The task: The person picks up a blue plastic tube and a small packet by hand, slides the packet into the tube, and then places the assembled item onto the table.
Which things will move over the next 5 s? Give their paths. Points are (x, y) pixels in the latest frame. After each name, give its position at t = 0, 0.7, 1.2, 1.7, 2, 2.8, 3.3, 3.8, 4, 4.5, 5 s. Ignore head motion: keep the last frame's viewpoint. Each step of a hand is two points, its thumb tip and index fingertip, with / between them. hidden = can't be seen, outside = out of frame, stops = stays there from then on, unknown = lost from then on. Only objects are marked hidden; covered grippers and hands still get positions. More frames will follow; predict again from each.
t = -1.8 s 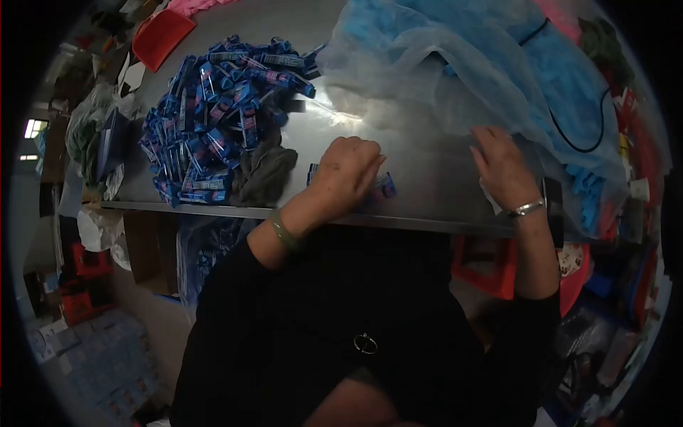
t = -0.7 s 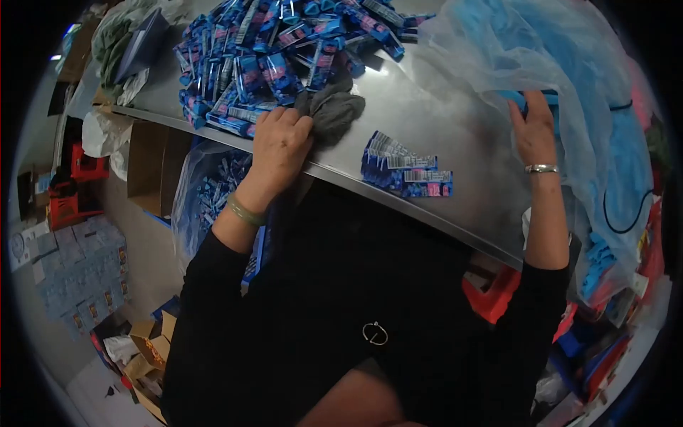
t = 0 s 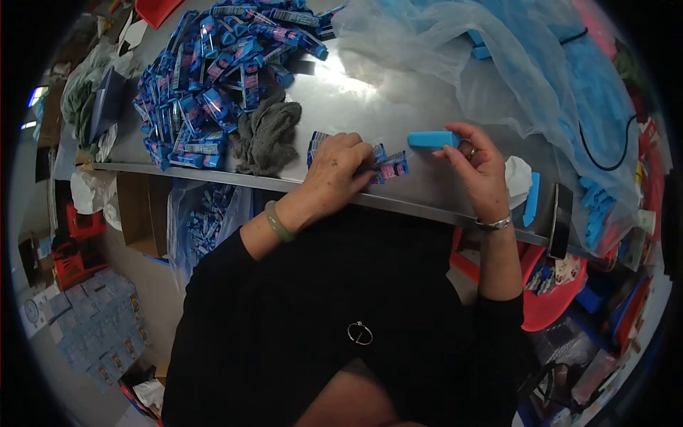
blue plastic tube: (433, 139) (443, 143) (444, 147) (428, 131) (418, 135) (376, 165) (373, 163) (325, 113) (197, 22) hidden hidden
blue and pink printed packet: (376, 164) (372, 157) (376, 154) (375, 158) (378, 159) (376, 166) (373, 164) (325, 114) (197, 22) hidden hidden
blue plastic tube: hidden hidden hidden hidden hidden (479, 45) (479, 45) (479, 45) (479, 45) (477, 62) (475, 81)
left hand: (367, 174)/(366, 165) (363, 164)/(364, 157) (365, 158)/(366, 154) (359, 161)/(363, 156) (361, 162)/(367, 155) (367, 149)/(396, 158) (361, 144)/(394, 156) (317, 105)/(341, 106) (198, 30)/(198, 22) (357, 154)/(348, 141) (355, 152)/(350, 146)
right hand: (449, 146)/(448, 126) (456, 153)/(459, 137) (463, 148)/(464, 130) (471, 115)/(456, 107) (448, 121)/(442, 110) (371, 197)/(393, 124) (366, 198)/(382, 127) (414, 128)/(435, 74) (470, 77)/(473, 53) (485, 54)/(475, 41) (477, 90)/(483, 70)

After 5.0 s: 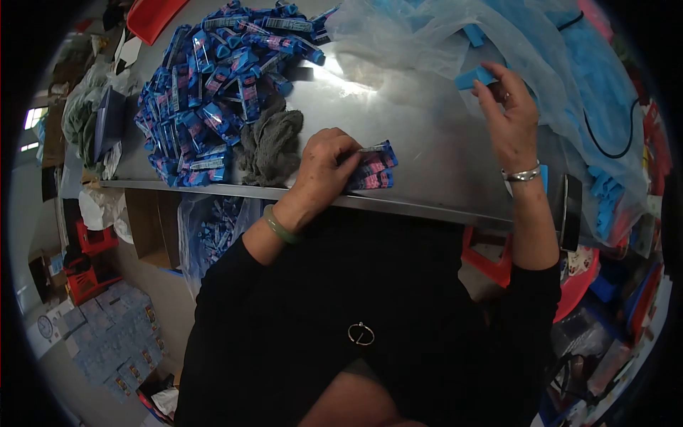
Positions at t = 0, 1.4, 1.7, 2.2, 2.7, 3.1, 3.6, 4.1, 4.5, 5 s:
blue plastic tube: (476, 77) (421, 141) (390, 166) (385, 175) (377, 158) (298, 71) hidden hidden hidden hidden
blue and pink printed packet: (365, 154) (391, 161) (385, 172) (384, 175) (377, 159) (298, 72) hidden hidden hidden hidden
blue plastic tube: hidden hidden hidden hidden hidden hidden (474, 36) (471, 54) (466, 48) (457, 101)
blue and pink printed packet: hidden hidden hidden hidden hidden hidden (363, 149) (366, 152) (365, 136) (379, 144)
left hand: (360, 156)/(354, 151) (385, 174)/(390, 167) (386, 163)/(399, 156) (379, 154)/(402, 169) (375, 138)/(404, 146) (293, 62)/(310, 57) (293, 80)/(279, 66) (363, 156)/(358, 151) (353, 141)/(355, 137) (369, 150)/(372, 144)
right hand: (478, 85)/(483, 64) (441, 122)/(438, 107) (400, 181)/(411, 129) (386, 200)/(398, 131) (374, 194)/(391, 118) (420, 87)/(436, 50) (464, 40)/(479, 29) (473, 73)/(480, 51) (470, 62)/(474, 44) (448, 113)/(444, 99)

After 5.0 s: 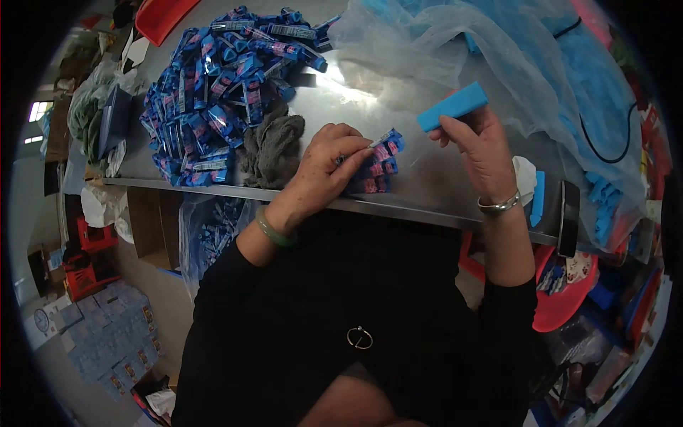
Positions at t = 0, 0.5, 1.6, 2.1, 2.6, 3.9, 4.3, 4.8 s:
blue plastic tube: (452, 107) (426, 119) (428, 121) (407, 145) (396, 153) (205, 19) hidden hidden
blue and pink printed packet: (377, 148) (372, 150) (372, 150) (377, 180) (380, 176) (204, 19) hidden hidden
left hand: (368, 154)/(370, 149) (365, 156)/(369, 149) (365, 155)/(373, 146) (380, 169)/(393, 166) (381, 166)/(394, 166) (202, 27)/(200, 19) (302, 87)/(287, 68) (362, 162)/(357, 155)
right hand: (443, 118)/(440, 105) (429, 127)/(425, 119) (424, 134)/(423, 120) (399, 161)/(398, 139) (421, 142)/(418, 124) (452, 59)/(460, 45) (435, 40)/(446, 30) (446, 50)/(453, 40)

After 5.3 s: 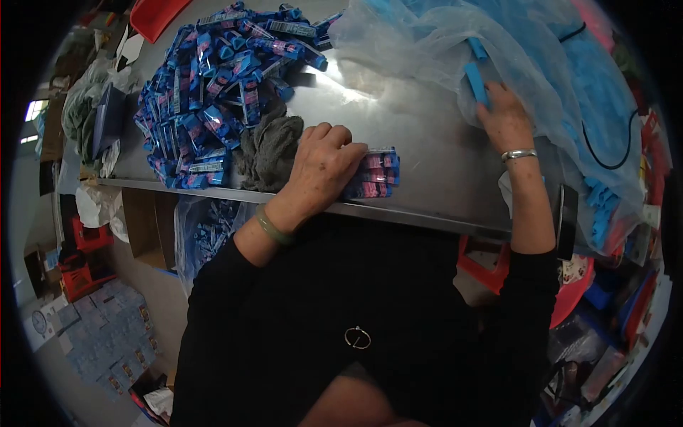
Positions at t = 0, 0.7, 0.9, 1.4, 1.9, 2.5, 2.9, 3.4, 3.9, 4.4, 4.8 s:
blue plastic tube: (476, 83) (469, 90) (464, 107) (436, 130) (421, 144) (391, 172) (389, 174) (385, 173) (284, 53) (260, 28) (244, 13)
blue and pink printed packet: (370, 157) (380, 150) (386, 151) (384, 155) (390, 163) (388, 177) (387, 176) (385, 174) (284, 55) (260, 29) (244, 13)
left hand: (355, 156)/(358, 153) (365, 151)/(369, 146) (369, 153)/(373, 149) (364, 157)/(371, 149) (386, 163)/(392, 151) (397, 165)/(407, 159) (390, 157)/(406, 158) (385, 157)/(404, 154) (281, 57)/(283, 42) (309, 67)/(301, 48) (365, 165)/(364, 155)
right hand: (482, 105)/(488, 90) (468, 94)/(469, 74) (485, 101)/(481, 81) (477, 106)/(462, 100) (450, 119)/(445, 107) (411, 158)/(415, 147) (378, 207)/(407, 140) (378, 209)/(402, 139) (454, 84)/(464, 61) (460, 47)/(465, 35) (475, 59)/(482, 48)

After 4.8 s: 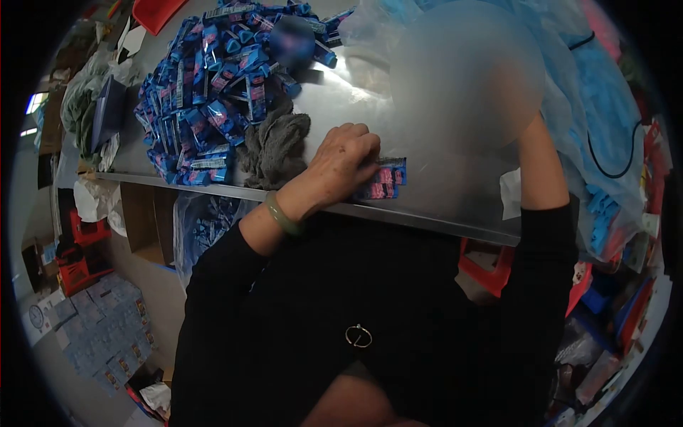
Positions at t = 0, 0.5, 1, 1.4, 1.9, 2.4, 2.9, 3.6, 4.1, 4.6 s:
blue plastic tube: (254, 6) outside stops
blue and pink printed packet: (254, 6) outside stops
blue plastic tube: hidden (471, 113) (465, 118) (438, 127) (418, 138) (399, 155) (400, 158) (197, 22) hidden hidden
blue and pink printed packet: (381, 164) (386, 155) (385, 146) (390, 152) (393, 160) (402, 160) (403, 161) (199, 20) hidden hidden
left hand: (373, 166)/(372, 156) (370, 152)/(372, 149) (367, 151)/(370, 145) (370, 153)/(376, 146) (388, 162)/(393, 148) (394, 152)/(406, 151) (395, 155)/(413, 156) (205, 18)/(195, 5) (386, 154)/(383, 137) (379, 164)/(376, 155)
right hand: (484, 63)/(491, 52) (470, 118)/(473, 95) (497, 108)/(487, 83) (469, 106)/(459, 99) (441, 125)/(435, 109) (390, 195)/(415, 123) (390, 195)/(415, 120) (480, 44)/(483, 31) (452, 36)/(455, 26) (488, 105)/(498, 90)

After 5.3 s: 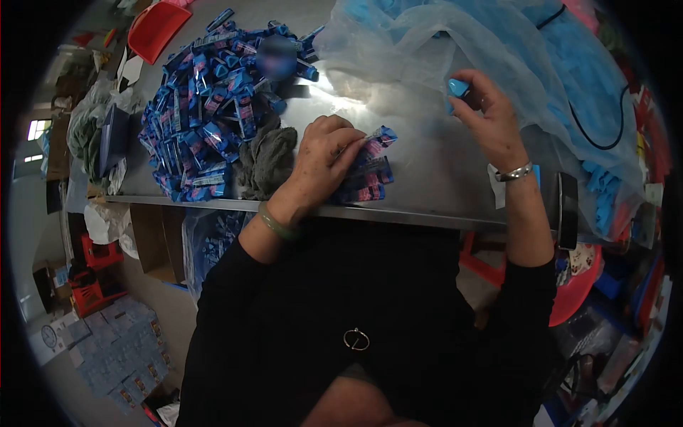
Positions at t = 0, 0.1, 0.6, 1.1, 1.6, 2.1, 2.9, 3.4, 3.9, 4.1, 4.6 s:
blue plastic tube: (455, 94) (448, 101) (424, 121) (400, 129) (378, 156) (375, 158) hidden hidden hidden hidden hidden
blue and pink printed packet: (372, 143) (375, 146) (376, 152) (378, 151) (379, 157) (376, 159) hidden hidden hidden hidden hidden
blue plastic tube: hidden hidden hidden hidden hidden hidden (463, 39) (467, 49) (460, 56) (454, 70) (415, 114)
left hand: (359, 145)/(361, 139) (363, 148)/(365, 142) (364, 155)/(366, 148) (374, 154)/(380, 147) (376, 148)/(387, 148) (370, 147)/(390, 151) (238, 58)/(227, 46) (362, 173)/(355, 164) (360, 166)/(355, 170) (352, 157)/(354, 156) (357, 157)/(360, 151)
right hand: (453, 100)/(452, 77) (451, 105)/(449, 85) (454, 93)/(443, 90) (424, 110)/(416, 97) (375, 193)/(392, 119) (371, 196)/(384, 118) (465, 38)/(470, 28) (468, 58)/(475, 36) (462, 69)/(462, 45) (456, 82)/(455, 60) (446, 93)/(433, 81)

